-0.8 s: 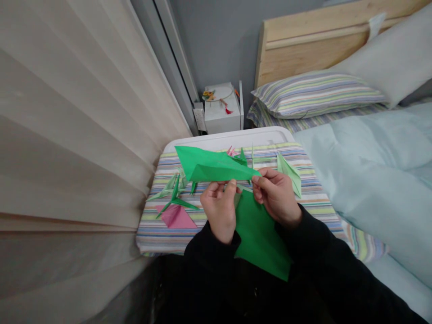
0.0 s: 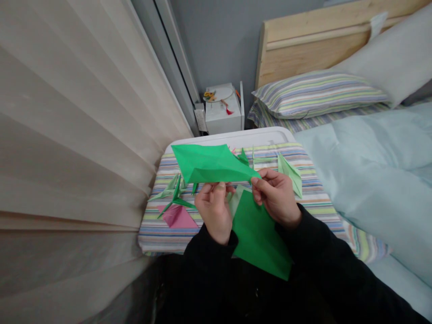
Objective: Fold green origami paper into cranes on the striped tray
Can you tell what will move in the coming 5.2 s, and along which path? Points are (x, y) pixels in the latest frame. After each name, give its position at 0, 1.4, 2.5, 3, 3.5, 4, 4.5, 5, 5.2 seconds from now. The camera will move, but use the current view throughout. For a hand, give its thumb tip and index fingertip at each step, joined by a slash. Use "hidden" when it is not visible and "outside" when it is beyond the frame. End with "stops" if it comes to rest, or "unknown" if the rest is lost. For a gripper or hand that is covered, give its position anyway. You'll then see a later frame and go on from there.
creased green origami paper: (212, 164) (235, 164) (233, 167) (231, 166) (225, 164) (240, 171) (236, 184) (238, 179) (236, 179)
left hand: (225, 179)/(226, 185) (226, 181)/(225, 181) (220, 183)/(227, 181) (229, 185)/(232, 191) (216, 181)/(214, 170) (224, 185)/(224, 173) (235, 203)/(231, 177) (220, 190)/(219, 182) (215, 185)/(213, 182)
right hand: (249, 178)/(254, 183) (242, 182)/(250, 187) (240, 183)/(247, 195) (240, 183)/(245, 185) (231, 200)/(245, 165) (239, 193)/(227, 177) (239, 195)/(236, 191) (234, 196)/(235, 192) (240, 193)/(241, 192)

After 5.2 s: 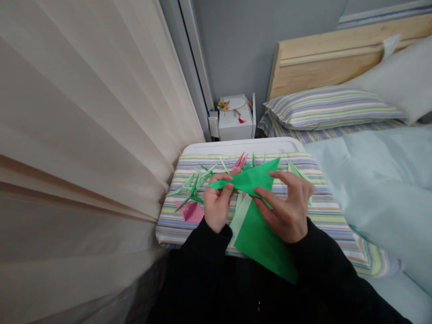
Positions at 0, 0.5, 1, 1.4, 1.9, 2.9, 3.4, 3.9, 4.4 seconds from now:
creased green origami paper: (252, 178) (252, 192) (259, 192) (266, 198) (266, 196) (253, 191) stops
left hand: (234, 182)/(231, 180) (251, 201)/(244, 189) (245, 189)/(238, 190) (251, 193)/(241, 196) (249, 190)/(237, 193) (244, 187)/(237, 184) (243, 187)/(237, 186) (244, 186)/(236, 185) (234, 182)/(232, 179)
right hand: (255, 191)/(257, 190) (254, 197)/(259, 200) (260, 191)/(268, 196) (267, 194)/(279, 201) (267, 194)/(278, 202) (254, 191)/(261, 196) (251, 189)/(257, 194) (253, 187)/(256, 189) (254, 188)/(254, 191)

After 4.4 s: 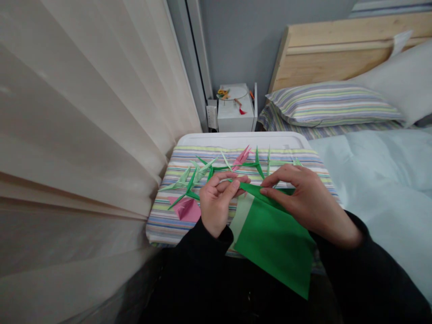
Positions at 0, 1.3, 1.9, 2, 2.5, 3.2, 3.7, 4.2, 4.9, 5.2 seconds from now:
creased green origami paper: (262, 192) (269, 188) (274, 190) (272, 189) (277, 191) (278, 188) (276, 187) stops
left hand: (239, 181)/(237, 176) (241, 181)/(241, 179) (236, 180)/(241, 179) (237, 181)/(241, 177) (247, 186)/(245, 184) (242, 186)/(241, 184) (247, 188)/(238, 182) (241, 184)/(232, 179) (249, 184)/(245, 182) (248, 184)/(241, 181)
right hand: (262, 188)/(262, 191) (263, 185)/(263, 188) (261, 187)/(261, 193) (261, 187)/(261, 193) (263, 189)/(265, 191) (263, 186)/(265, 194) (260, 184)/(256, 184) (261, 183)/(258, 183) (259, 182)/(258, 188) (258, 182)/(259, 187)

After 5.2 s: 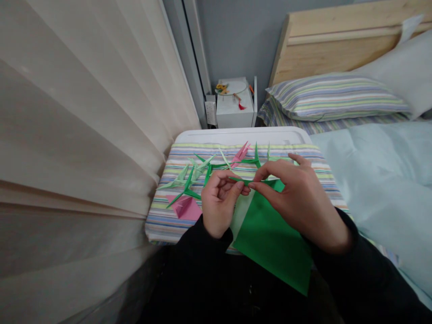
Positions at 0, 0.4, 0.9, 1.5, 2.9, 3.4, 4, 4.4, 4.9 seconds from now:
left hand: (245, 182)/(238, 179) (250, 186)/(246, 184) (255, 188)/(248, 187) (252, 187)/(250, 187) (252, 186)/(249, 189) (248, 183)/(244, 186) (246, 181)/(241, 183) stops
right hand: (256, 180)/(257, 185) (258, 182)/(258, 188) (263, 185)/(263, 192) (264, 182)/(268, 191) (257, 182)/(256, 189) (255, 184)/(258, 193) (253, 184)/(255, 192) (252, 185)/(253, 191) (255, 184)/(257, 189)

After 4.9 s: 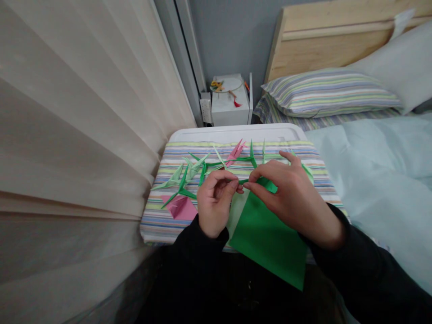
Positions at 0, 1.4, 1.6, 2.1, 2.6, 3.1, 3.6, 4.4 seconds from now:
creased green origami paper: (267, 185) (278, 188) (278, 188) (273, 184) (265, 187) (266, 187) (264, 189) (264, 190)
left hand: (239, 181)/(237, 179) (255, 193)/(250, 197) (254, 194)/(249, 197) (247, 186)/(235, 178) (234, 181)/(235, 181) (236, 180)/(231, 178) (238, 181)/(234, 183) (233, 179)/(231, 179)
right hand: (249, 183)/(251, 187) (263, 186)/(267, 195) (263, 187)/(269, 195) (257, 179)/(258, 184) (247, 182)/(249, 189) (250, 181)/(251, 188) (243, 184)/(244, 189) (241, 186)/(244, 191)

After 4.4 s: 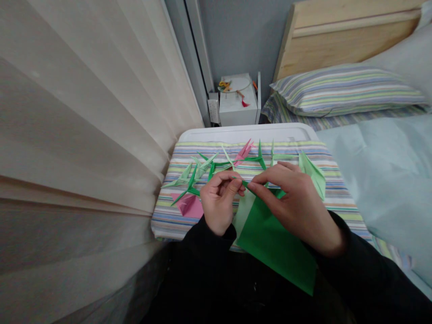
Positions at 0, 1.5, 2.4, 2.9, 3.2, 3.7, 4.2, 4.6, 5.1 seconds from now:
creased green origami paper: (274, 191) (271, 191) (271, 193) (270, 194) (269, 194) (263, 193) (261, 194) (258, 195) (264, 194)
left hand: (242, 179)/(240, 179) (244, 180)/(242, 180) (255, 186)/(250, 190) (253, 186)/(248, 191) (253, 184)/(247, 192) (250, 182)/(248, 184) (246, 180)/(244, 188) (239, 178)/(244, 186) (239, 176)/(242, 170)
right hand: (250, 185)/(253, 191) (251, 186)/(253, 194) (255, 189)/(256, 197) (252, 191)/(255, 199) (253, 189)/(259, 201) (251, 192)/(260, 201) (251, 190)/(258, 201) (250, 192)/(257, 203) (260, 194)/(268, 207)

